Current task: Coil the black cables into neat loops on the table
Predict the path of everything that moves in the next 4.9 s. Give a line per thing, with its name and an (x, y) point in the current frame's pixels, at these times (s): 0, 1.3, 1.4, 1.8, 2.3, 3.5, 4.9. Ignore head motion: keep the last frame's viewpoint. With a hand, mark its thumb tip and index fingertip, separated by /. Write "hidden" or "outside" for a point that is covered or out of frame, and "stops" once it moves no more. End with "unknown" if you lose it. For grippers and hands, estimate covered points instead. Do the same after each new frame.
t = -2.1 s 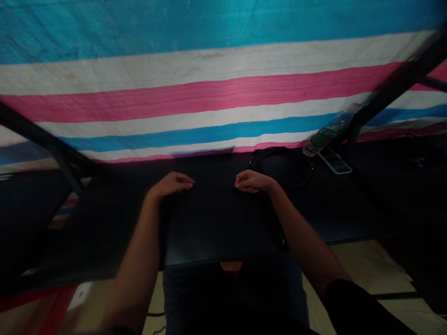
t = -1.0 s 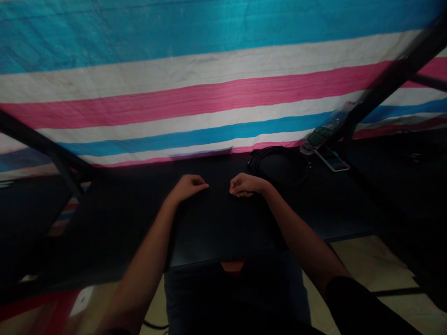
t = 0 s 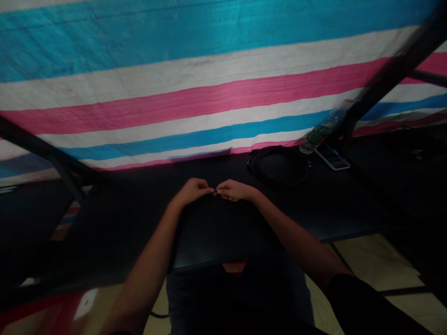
black cable: (215, 193) (207, 172) (206, 171) (213, 162) (215, 166) (220, 164) (218, 185)
left hand: (214, 190)/(208, 193) (181, 171)/(181, 172) (179, 170)/(179, 171) (199, 172)/(197, 172) (202, 175)/(198, 178) (207, 188)/(204, 191) (207, 176)/(208, 180)
right hand: (218, 193)/(218, 197) (232, 175)/(235, 181) (230, 175)/(231, 182) (219, 183)/(218, 185) (213, 192)/(211, 202) (241, 156)/(238, 165) (229, 168)/(225, 173)

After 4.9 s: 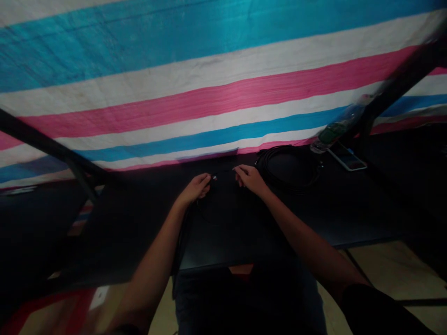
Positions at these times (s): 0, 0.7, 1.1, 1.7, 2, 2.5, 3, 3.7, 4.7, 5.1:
black cable: (224, 186) (228, 195) (224, 207) (224, 211) (228, 196) (227, 208) (227, 211) (227, 203) (230, 200) (229, 203)
left hand: (213, 176)/(214, 181) (217, 178)/(219, 183) (222, 186)/(221, 193) (223, 186)/(223, 194) (212, 179)/(216, 177) (222, 187)/(224, 185) (220, 188)/(224, 186) (216, 182)/(219, 180) stops
right hand: (235, 168)/(231, 173) (232, 171)/(235, 178) (222, 193)/(222, 189) (223, 189)/(220, 192) (238, 171)/(237, 176) (227, 184)/(230, 189) (227, 185)/(228, 191) (229, 179)/(231, 183) (234, 173)/(232, 173) (229, 179)/(228, 174)

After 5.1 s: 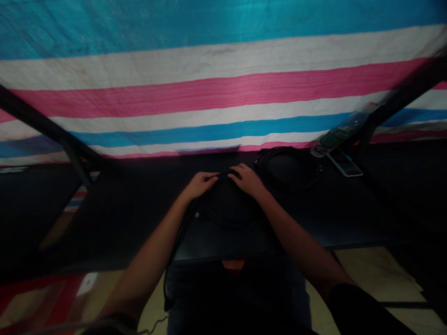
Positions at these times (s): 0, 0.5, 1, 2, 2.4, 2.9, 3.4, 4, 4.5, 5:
black cable: (227, 199) (232, 200) (231, 201) (231, 199) (228, 205) (231, 192) (229, 199) (226, 190) (221, 187) (203, 180)
left hand: (218, 179)/(221, 174) (214, 178)/(217, 172) (217, 179)/(220, 173) (218, 179)/(210, 181) (220, 182)/(222, 179) (213, 174)/(215, 172) (217, 178)/(220, 172) (209, 170)/(212, 169) (207, 169)/(208, 175) (180, 165)/(179, 168)
right hand: (229, 175)/(228, 170) (243, 165)/(243, 165) (235, 169)/(232, 166) (237, 170)/(235, 170) (226, 181)/(221, 174) (240, 169)/(237, 168) (230, 175)/(227, 172) (237, 167)/(235, 168) (235, 164)/(234, 169) (227, 178)/(223, 171)

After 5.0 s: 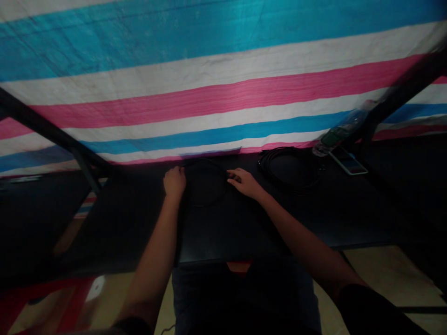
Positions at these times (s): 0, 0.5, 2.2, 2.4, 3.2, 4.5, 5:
black cable: (205, 182) (189, 184) (159, 184) stops
black cable: (290, 168) (290, 168) (288, 165) (286, 167) (290, 162) (230, 195) (227, 193)
left hand: (182, 169)/(182, 172) (205, 171)/(200, 162) (214, 178)/(218, 174) (214, 178)/(219, 175) (215, 178)/(219, 176) (214, 175)/(215, 179) (208, 172)/(211, 173)
right hand: (229, 181)/(225, 173) (221, 188)/(216, 184) (275, 155)/(274, 156) (267, 156)/(264, 162) (305, 143)/(303, 142) (242, 168)/(241, 173) (242, 173)/(240, 169)

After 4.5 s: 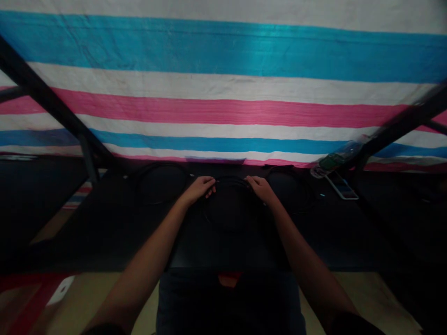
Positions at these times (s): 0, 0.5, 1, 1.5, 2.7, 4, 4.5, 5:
black cable: (231, 203) (229, 201) (229, 209) (226, 197) (221, 200) (213, 217) (214, 219) (216, 222)
left hand: (217, 181)/(217, 186) (212, 177)/(214, 179) (220, 188)/(221, 187) (211, 171)/(214, 172) (213, 174)/(212, 175) (222, 201)/(217, 200) (225, 205)/(223, 205) (223, 200)/(220, 202)
right hand: (246, 178)/(243, 183) (245, 184)/(242, 179) (242, 188)/(240, 184) (244, 183)/(245, 172) (238, 186)/(231, 176) (250, 238)/(245, 241) (247, 213)/(238, 212) (261, 218)/(251, 214)

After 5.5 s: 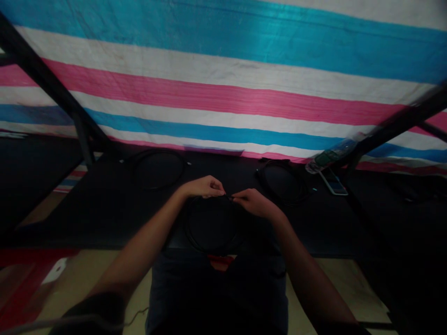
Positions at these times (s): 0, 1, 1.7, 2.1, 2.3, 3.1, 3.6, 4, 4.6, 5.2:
black cable: (213, 219) (208, 207) (206, 208) (210, 218) (212, 212) (218, 217) (211, 224) (222, 219) (232, 192) (231, 194)
left hand: (225, 194)/(222, 196) (216, 186)/(213, 188) (217, 189)/(215, 191) (228, 196)/(226, 197) (225, 192)/(227, 190) (223, 191)/(225, 193) (217, 198)/(220, 198) (226, 193)/(228, 194) (221, 191)/(221, 191) (220, 195)/(221, 194)
right hand: (236, 200)/(230, 204) (264, 211)/(256, 209) (261, 213)/(256, 214) (238, 201)/(228, 196) (252, 193)/(244, 189) (253, 202)/(247, 203) (252, 207)/(248, 209) (250, 204)/(245, 202) (258, 201)/(254, 201) (260, 203)/(256, 203)

